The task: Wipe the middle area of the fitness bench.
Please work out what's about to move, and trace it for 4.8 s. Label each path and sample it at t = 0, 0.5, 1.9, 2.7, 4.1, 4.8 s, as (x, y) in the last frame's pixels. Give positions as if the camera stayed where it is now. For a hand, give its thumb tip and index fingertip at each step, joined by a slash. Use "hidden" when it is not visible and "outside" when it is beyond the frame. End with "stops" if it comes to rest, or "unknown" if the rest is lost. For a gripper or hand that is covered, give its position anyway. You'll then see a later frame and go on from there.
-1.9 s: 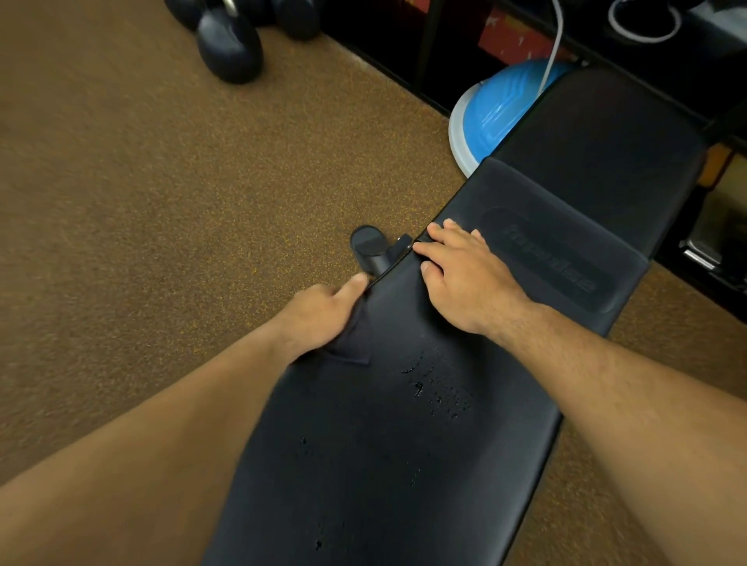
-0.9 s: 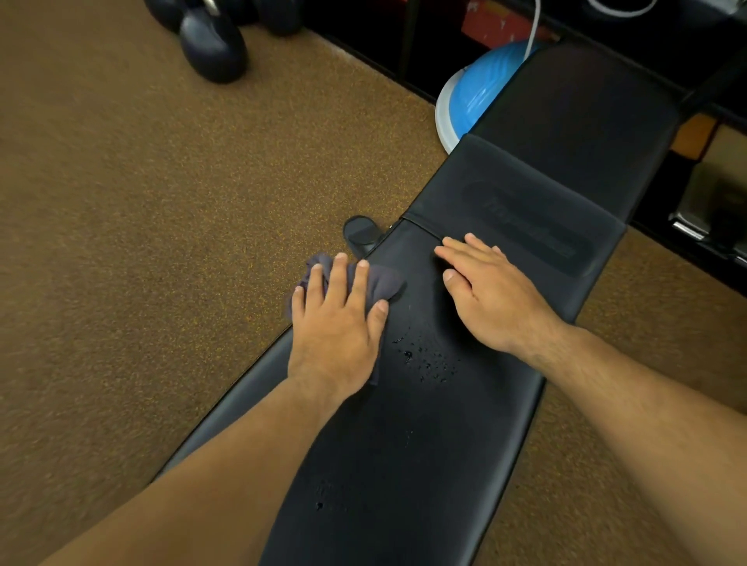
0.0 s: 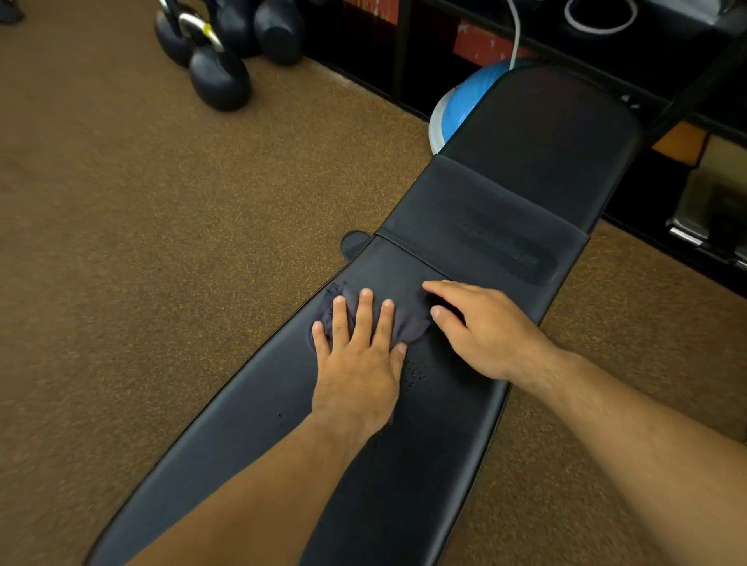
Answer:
dark gray cleaning cloth: (369, 321) (386, 332) (479, 336) (482, 360) (472, 416) (472, 430)
left hand: (397, 339)/(385, 296) (346, 261)/(348, 242) (308, 304)/(313, 291) (306, 310)/(315, 293) (313, 313)/(313, 292) (272, 339)/(278, 325)
right hand: (436, 303)/(423, 275) (423, 304)/(425, 275) (440, 348)/(451, 316) (438, 356)/(468, 324) (444, 435)/(472, 390) (445, 442)/(473, 403)

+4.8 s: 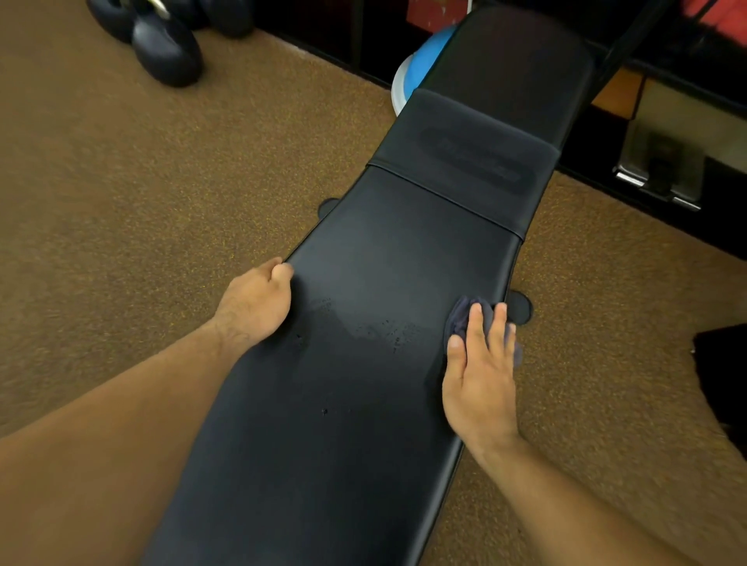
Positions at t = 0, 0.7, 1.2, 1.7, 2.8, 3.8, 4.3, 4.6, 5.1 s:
dark gray cleaning cloth: (479, 328) (475, 345) (463, 374) (449, 349) (384, 314) (343, 293) (331, 299) (333, 303) (293, 272)
left hand: (282, 264)/(282, 258) (270, 269)/(280, 260) (259, 285)/(268, 273) (260, 286)/(269, 275) (259, 284)/(268, 273) (255, 283)/(268, 273) (254, 279)/(273, 277) (240, 271)/(267, 291) (183, 280)/(223, 290)
right hand: (457, 337)/(477, 303) (448, 351)/(468, 317) (428, 384)/(448, 346) (410, 361)/(425, 321) (344, 335)/(340, 293) (310, 316)/(300, 277) (299, 328)/(289, 289) (295, 337)/(289, 299) (243, 301)/(245, 283)

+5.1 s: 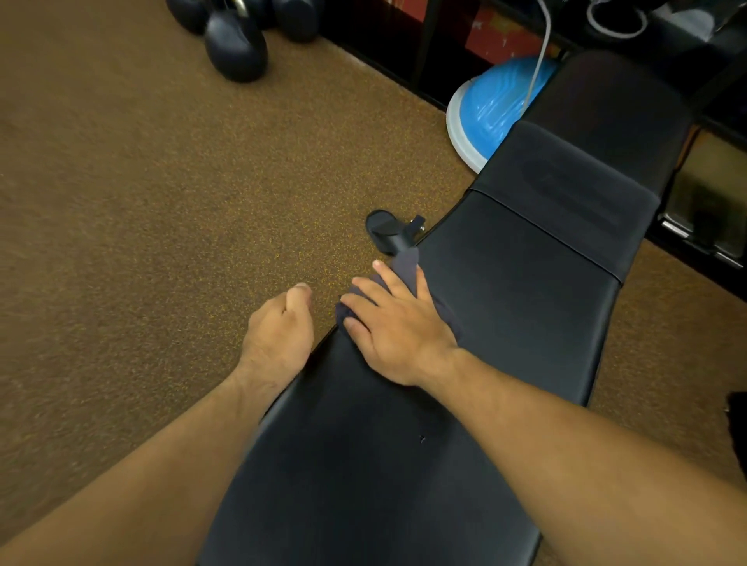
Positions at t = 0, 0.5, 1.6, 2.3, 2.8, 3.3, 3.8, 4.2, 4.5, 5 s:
dark gray cleaning cloth: (397, 289) (382, 282) (379, 288) (564, 386) (579, 408) (575, 399) (582, 364) (553, 461) (581, 393) (559, 467)
left hand: (301, 287)/(319, 298) (272, 275)/(299, 290) (318, 291)/(338, 305) (423, 301)/(405, 274) (422, 299)/(402, 272) (404, 303)/(384, 277) (406, 292)/(386, 269) (417, 303)/(397, 280) (402, 309)/(383, 286) (379, 298)/(379, 302)
right hand: (348, 314)/(342, 294) (329, 309)/(347, 320) (342, 312)/(342, 293) (530, 388)/(551, 360) (602, 397)/(576, 405) (600, 372)/(568, 377) (621, 335)/(581, 336) (584, 438)/(532, 442) (608, 385)/(594, 382) (557, 470)/(565, 437)

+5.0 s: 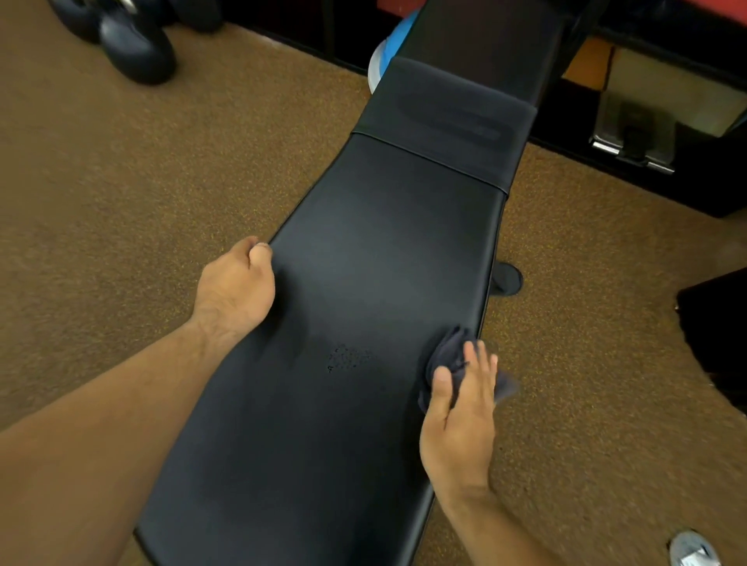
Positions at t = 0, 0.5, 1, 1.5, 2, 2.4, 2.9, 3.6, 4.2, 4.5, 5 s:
dark gray cleaning cloth: (455, 365) (448, 312) (441, 345) (421, 406) (407, 381) (380, 360) (379, 397) (378, 384) (318, 326) (330, 342) (281, 315)
left hand: (255, 245)/(268, 252) (217, 292)/(225, 307) (221, 318)/(222, 312) (205, 334)/(208, 322) (204, 334)/(213, 328) (206, 330)/(210, 319) (204, 330)/(210, 319) (204, 331)/(209, 319) (201, 331)/(211, 321) (198, 330)/(210, 320) (185, 324)/(207, 336)
right hand: (448, 366)/(463, 340) (420, 322)/(436, 286) (414, 345)/(433, 309) (388, 420)/(412, 380) (371, 392)/(391, 348) (347, 375)/(361, 328) (349, 418)/(362, 371) (348, 414)/(353, 368) (291, 350)/(282, 306) (302, 373)/(299, 332) (247, 340)/(239, 300)

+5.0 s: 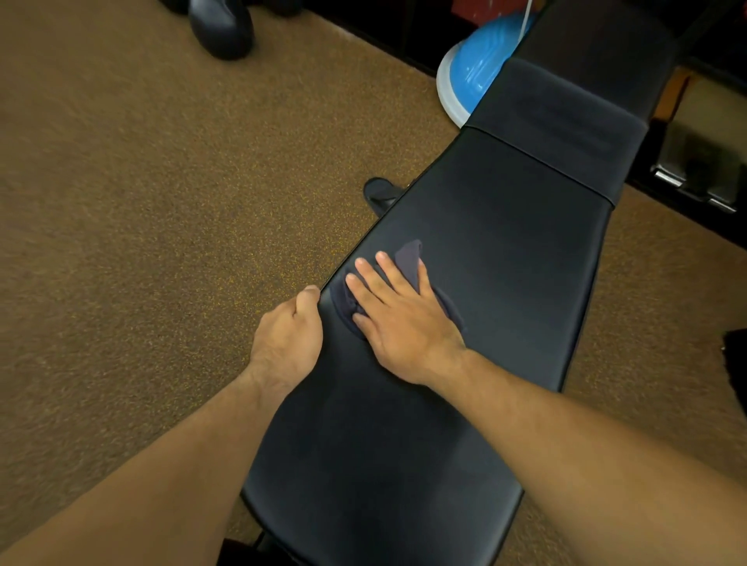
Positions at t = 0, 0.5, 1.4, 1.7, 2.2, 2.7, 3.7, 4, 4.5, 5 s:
dark gray cleaning cloth: (391, 292) (371, 277) (345, 263) (277, 351) (306, 317) (300, 288) (328, 329) (307, 351) (281, 433) (302, 403)
left hand: (307, 286)/(313, 302) (295, 280)/(322, 294) (175, 289)/(212, 281) (174, 296)/(210, 289) (155, 291)/(200, 288) (171, 315)/(212, 315) (243, 345)/(275, 354) (243, 343)/(278, 355) (236, 338)/(270, 344) (222, 345)/(253, 349)
right hand: (359, 311)/(350, 271) (334, 296)/(325, 261) (275, 302)/(304, 305) (206, 409)/(249, 406) (241, 374)/(261, 369) (255, 328)/(289, 335) (283, 358)/(284, 317) (286, 388)/(274, 347) (229, 504)/(227, 453) (243, 453)/(249, 404)

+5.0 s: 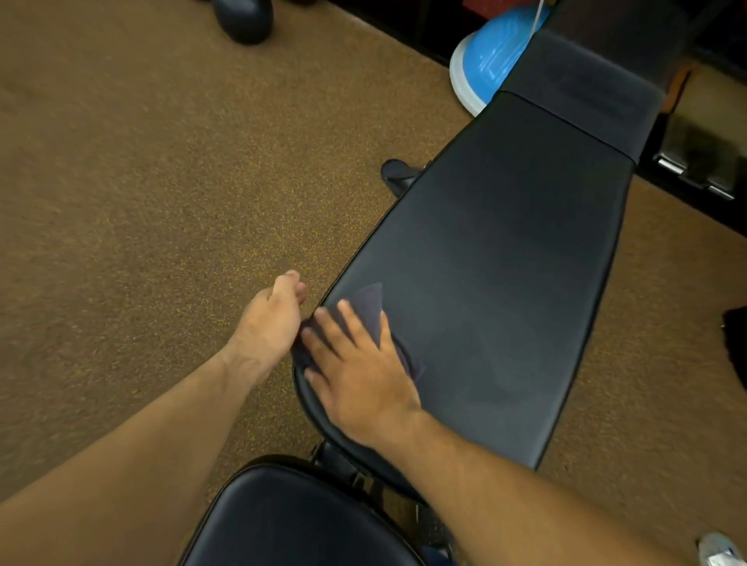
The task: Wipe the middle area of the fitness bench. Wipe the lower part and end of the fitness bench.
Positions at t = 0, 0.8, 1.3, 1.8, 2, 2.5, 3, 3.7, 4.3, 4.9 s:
dark gray cleaning cloth: (358, 333) (397, 322) (332, 374) (361, 419) (350, 398) (430, 356) (459, 333) (427, 337) (346, 379) (462, 413)
left hand: (292, 271)/(311, 285) (306, 288)/(322, 298) (272, 298)/(297, 314) (296, 327)/(317, 337) (297, 329)/(315, 336) (412, 358)/(387, 310) (516, 348)/(486, 295) (456, 344)/(429, 301) (379, 376)/(340, 339) (487, 431)/(466, 376)
right hand: (310, 371)/(310, 332) (350, 345)/(354, 304) (298, 434)/(306, 424) (364, 481)/(338, 459) (336, 456)/(311, 419) (462, 335)/(447, 295) (565, 339)/(562, 323) (562, 338)/(563, 322) (564, 343)/(563, 329) (564, 345)/(566, 332)

